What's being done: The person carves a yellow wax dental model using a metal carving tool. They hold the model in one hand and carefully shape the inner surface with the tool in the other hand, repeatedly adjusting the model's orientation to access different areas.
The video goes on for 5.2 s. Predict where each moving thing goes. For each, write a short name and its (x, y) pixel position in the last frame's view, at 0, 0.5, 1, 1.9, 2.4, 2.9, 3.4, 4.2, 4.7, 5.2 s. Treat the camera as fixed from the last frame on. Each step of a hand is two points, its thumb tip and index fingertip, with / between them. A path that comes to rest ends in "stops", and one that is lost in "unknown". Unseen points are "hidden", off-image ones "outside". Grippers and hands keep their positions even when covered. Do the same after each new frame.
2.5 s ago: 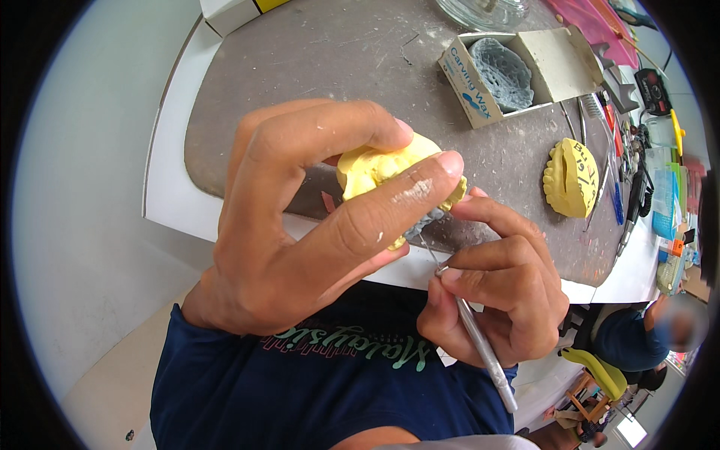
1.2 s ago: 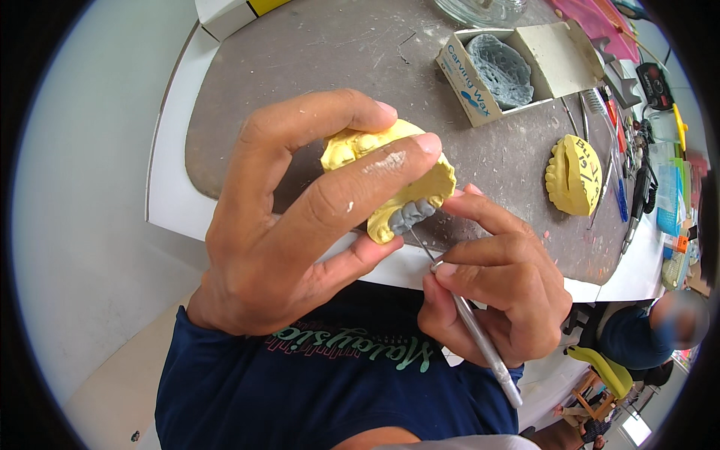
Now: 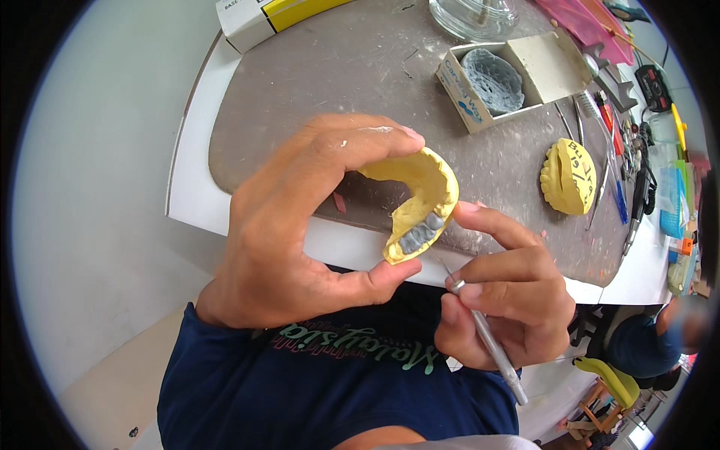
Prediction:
yellow dental model with gray wax teeth: (419, 197) (418, 197) (417, 195) (418, 198) (413, 187) (453, 171) (438, 176) (423, 175) (412, 175) (426, 161)
metal scalpel knife: (486, 334) (481, 333) (481, 328) (485, 334) (615, 334) (677, 253) (648, 254) (618, 336) (635, 273) (574, 303)
clear and blue toothbrush: (609, 152) (609, 152) (609, 152) (609, 152) (609, 152) (609, 152) (640, 148) (595, 233) (629, 153) (599, 176)
left hand: (401, 260)/(405, 140) (400, 255)/(405, 140) (402, 255)/(402, 140) (404, 278)/(396, 140) (399, 260)/(379, 97) (447, 262)/(421, 94) (433, 262)/(422, 109) (424, 257)/(415, 113) (438, 250)/(431, 114) (431, 208)/(444, 113)
right hand: (442, 292)/(471, 283) (436, 281)/(463, 278) (434, 282)/(461, 279) (439, 291)/(467, 289) (585, 319)/(622, 283) (679, 215)/(658, 175) (643, 193)/(650, 172) (598, 247)/(622, 225) (633, 206)/(644, 179) (562, 264)/(580, 249)

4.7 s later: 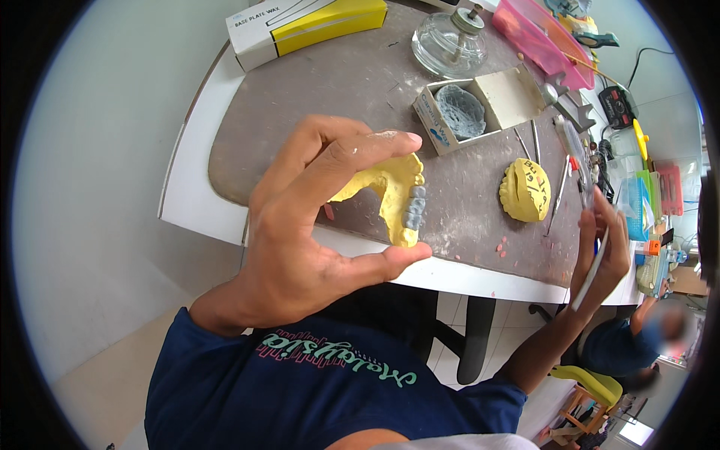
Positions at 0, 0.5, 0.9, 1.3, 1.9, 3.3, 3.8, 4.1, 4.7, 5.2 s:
yellow dental model with gray wax teeth: (391, 191) (401, 180) (405, 189) (400, 181) (367, 155) (361, 154) (373, 99) (378, 109) (385, 109) (386, 108)
metal scalpel knife: (592, 268) (532, 289) (508, 296) (568, 267) (537, 102) stops
clear and blue toothbrush: (583, 169) (546, 186) stops
double-ended metal wax carving probe: (559, 195) (559, 195) (559, 195) (559, 195) hidden (571, 170) (578, 176) (570, 171) (590, 88) (563, 72)
left hand: (412, 255)/(409, 142) (404, 222)/(419, 141) (404, 229)/(421, 147) (400, 232)/(422, 135) (372, 222)/(342, 112) (328, 208)/(364, 110) (359, 150)/(383, 57) (357, 163)/(396, 73) (370, 160)/(404, 72) (368, 164)/(386, 75)
right hand: (588, 214)/(597, 190) (522, 267)/(537, 251) (485, 286)/(503, 271) (558, 255)/(564, 232) (568, 154)/(572, 128) (580, 154)/(590, 146) (563, 165)/(565, 150) (570, 167)/(571, 149) (592, 76)/(584, 63) (571, 60)/(562, 56)

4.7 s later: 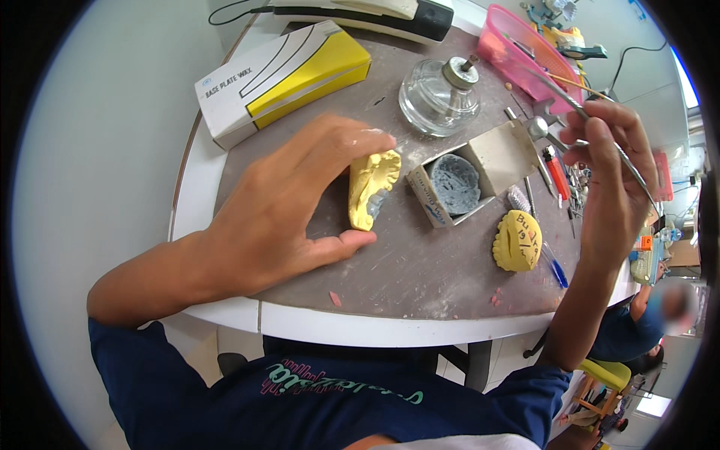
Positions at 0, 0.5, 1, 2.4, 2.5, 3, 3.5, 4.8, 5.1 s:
yellow dental model with gray wax teeth: (370, 184) (371, 180) (379, 174) (362, 167) (360, 167) (359, 166) (359, 166) (351, 198) (355, 195)
double-ended metal wax carving probe: (591, 126) (560, 106) (564, 106) (559, 107) (559, 108) (564, 111) (563, 111) (513, 212) (510, 209)
left hand: (360, 237)/(389, 143) (358, 240)/(368, 146) (366, 226)/(382, 137) (363, 235)/(367, 122) (363, 235)/(365, 117) (360, 235)/(363, 119) (357, 230)/(367, 120) (349, 256)/(369, 159) (356, 255)/(374, 156)
right hand: (598, 122)/(587, 104) (575, 103)/(564, 96) (583, 100)/(564, 94) (579, 101)/(554, 92) (579, 101)/(554, 92) (581, 101)/(555, 93) (582, 101)/(556, 93) (516, 222)/(536, 228) (511, 222)/(534, 227)

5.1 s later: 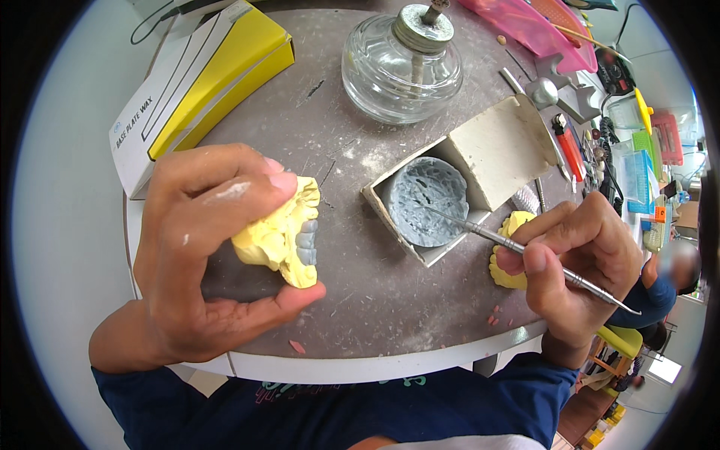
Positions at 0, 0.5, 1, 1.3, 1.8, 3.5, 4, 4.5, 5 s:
yellow dental model with gray wax teeth: (288, 233) (296, 227) (298, 229) (298, 227) (290, 220) hidden (307, 238) (310, 238) (277, 242)
double-ended metal wax carving probe: (523, 249) (529, 252) (532, 255) (534, 262) (602, 249) (462, 295) (462, 297) (587, 248) (589, 83)
left hand: (314, 293)/(286, 188) (309, 284)/(296, 185) (310, 284)/(300, 192) (310, 280)/(302, 186) (296, 273)/(278, 177) unknown
right hand: (522, 246)/(553, 244) (523, 249)/(555, 248) (526, 252)/(550, 250) (520, 257)/(546, 259) (628, 253)/(625, 252) (467, 315)/(482, 295) (466, 317)/(481, 301) (599, 268)/(603, 230) (607, 98)/(591, 72)

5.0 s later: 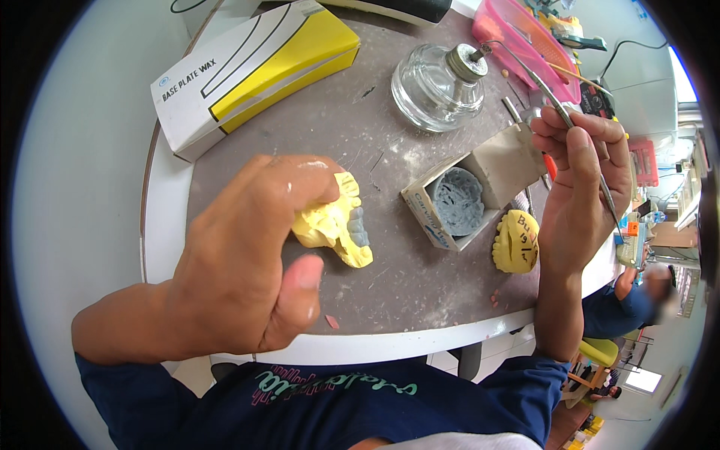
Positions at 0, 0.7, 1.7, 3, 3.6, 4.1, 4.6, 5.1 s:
double-ended metal wax carving probe: (568, 120) (569, 116) (457, 279) hidden (458, 274) (548, 267) (591, 128) (570, 119)
left hand: (311, 263)/(317, 190) (320, 267)/(335, 163) (326, 286)/(323, 170) (329, 281)/(326, 171) (322, 282)/(323, 171) (319, 291)/(333, 176) (295, 284)/(330, 177) (260, 268)/(328, 176)
right hand: (581, 131)/(571, 113) (585, 133)/(572, 111) (458, 301)/(476, 283) unknown

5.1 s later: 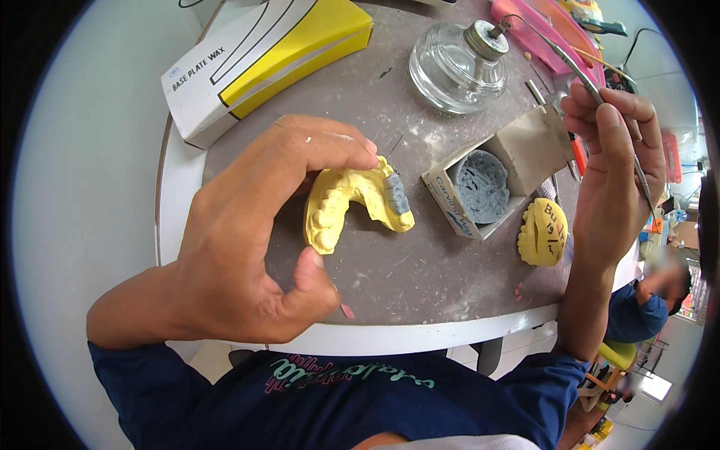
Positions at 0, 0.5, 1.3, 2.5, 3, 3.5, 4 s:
yellow dental model with gray wax teeth: (354, 199) (328, 203) (348, 191) (360, 184) (354, 185) (353, 206) (351, 206)
double-ended metal wax carving probe: (600, 101) (592, 137) (562, 235) (612, 188) (497, 240) (487, 252) (477, 249)
left hand: (283, 251)/(356, 154) (273, 257)/(330, 156) (325, 275)/(336, 145) (360, 231)/(357, 134) (346, 242)/(354, 136) (349, 271)/(352, 156) (338, 271)/(349, 153)
right hand: (612, 116)/(596, 87) (610, 161)/(595, 134) (560, 227)/(567, 225) (606, 205)/(616, 175) (495, 263)/(514, 239) (481, 265)/(495, 248) (476, 263)/(490, 249)

